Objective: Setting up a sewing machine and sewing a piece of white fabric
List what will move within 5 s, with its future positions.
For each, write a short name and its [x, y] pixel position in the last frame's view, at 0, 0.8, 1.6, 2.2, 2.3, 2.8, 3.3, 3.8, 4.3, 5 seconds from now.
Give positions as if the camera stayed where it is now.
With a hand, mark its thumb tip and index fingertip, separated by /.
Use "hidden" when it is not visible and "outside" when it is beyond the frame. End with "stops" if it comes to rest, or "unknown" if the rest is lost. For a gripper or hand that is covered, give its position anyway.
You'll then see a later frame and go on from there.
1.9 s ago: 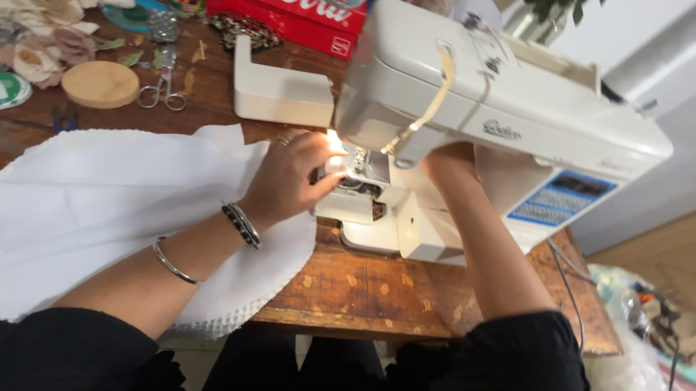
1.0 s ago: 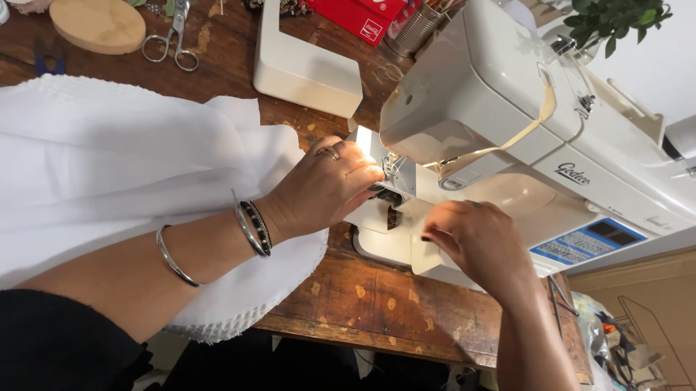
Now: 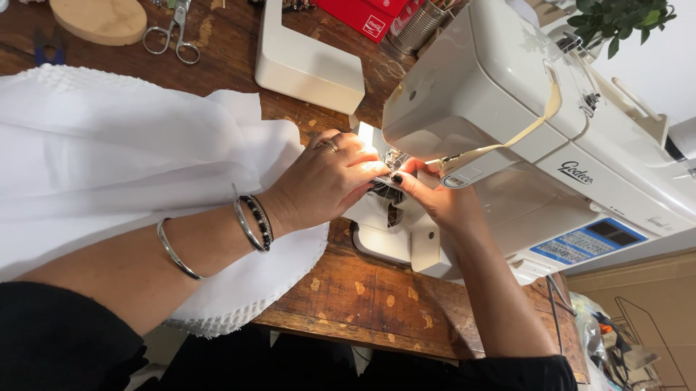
thin white sewing thread: [389, 179] [394, 180] [412, 189] [391, 178] [393, 182] [388, 188] [383, 194] [380, 193] hidden hidden
left hand: [373, 185]/[379, 174] [370, 187]/[378, 175] [368, 184]/[375, 171] [369, 185]/[376, 168] [369, 184]/[375, 167] [368, 183]/[374, 166] [367, 177]/[371, 167] [367, 176]/[370, 164] [376, 211]/[371, 171] [334, 216]/[375, 178]
right hand: [396, 179]/[404, 173] [408, 183]/[410, 184] [440, 224]/[447, 229] [406, 188]/[411, 175] [405, 188]/[409, 175] [428, 170]/[415, 166] [378, 245]/[392, 185] [386, 216]/[397, 208] [449, 179]/[463, 194] [453, 221]/[464, 189]

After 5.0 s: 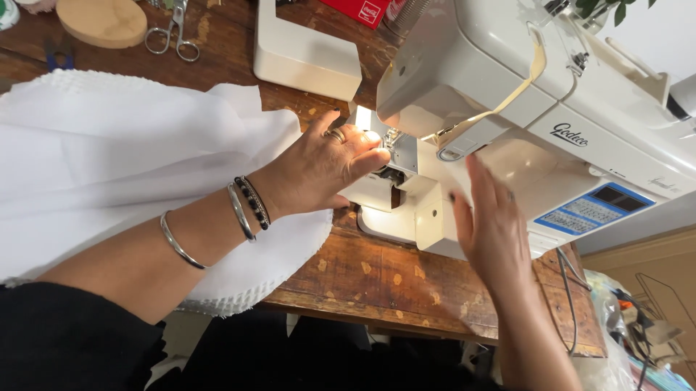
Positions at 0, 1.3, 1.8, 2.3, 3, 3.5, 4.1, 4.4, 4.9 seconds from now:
folded smooth white fabric piece: [120, 136] [149, 157] [91, 133] outside outside stops
smooth white fabric piece with pointed corner: [158, 199] [158, 199] [158, 199] [158, 199] [187, 202] [126, 222] [148, 250] [155, 259] [278, 381]
white hinged bobbin cover: [369, 193] [379, 178] stops
left hand: [338, 199]/[375, 158] [97, 104]/[115, 104] unknown
right hand: [456, 196]/[464, 163] [287, 294]/[270, 271] [290, 290]/[281, 280] [296, 286]/[289, 280] [301, 271]/[306, 245] [307, 272]/[309, 253] [302, 261]/[299, 248] [295, 262]/[294, 238] outside

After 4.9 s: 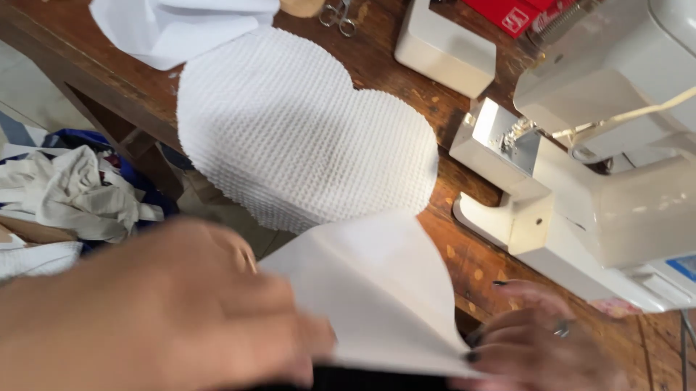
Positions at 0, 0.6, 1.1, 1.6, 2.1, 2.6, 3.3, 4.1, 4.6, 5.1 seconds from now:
white plastic sewing machine extension table: [446, 52] [446, 52] [446, 52] [446, 52] [446, 52] [446, 52] [446, 52] [446, 52] [486, 49] [520, 3]
smooth white fabric piece with pointed corner: [364, 293] [423, 91] [340, 181] [343, 168] [368, 182] [366, 175] [409, 247] [315, 136] [357, 104] [357, 104]
white waffle-textured fabric piece: [304, 136] [304, 136] [304, 136] [288, 76] stops
left hand: [297, 377]/[330, 344] [215, 77]/[246, 62] [290, 84]/[293, 90] [347, 114]/[334, 109] [384, 216]/[361, 201] [414, 244]/[411, 251] [327, 158]/[331, 150] [317, 37]/[313, 37] [427, 80]/[453, 11] [405, 15]/outside
right hand: [465, 365]/[471, 356] [617, 202]/[607, 199] [450, 282]/[439, 273] [454, 285]/[438, 278] [452, 283]/[444, 278] [488, 248]/[488, 246] [607, 233]/[605, 234] [466, 228]/[470, 215] [438, 249]/[431, 235] [445, 245]/[447, 239]

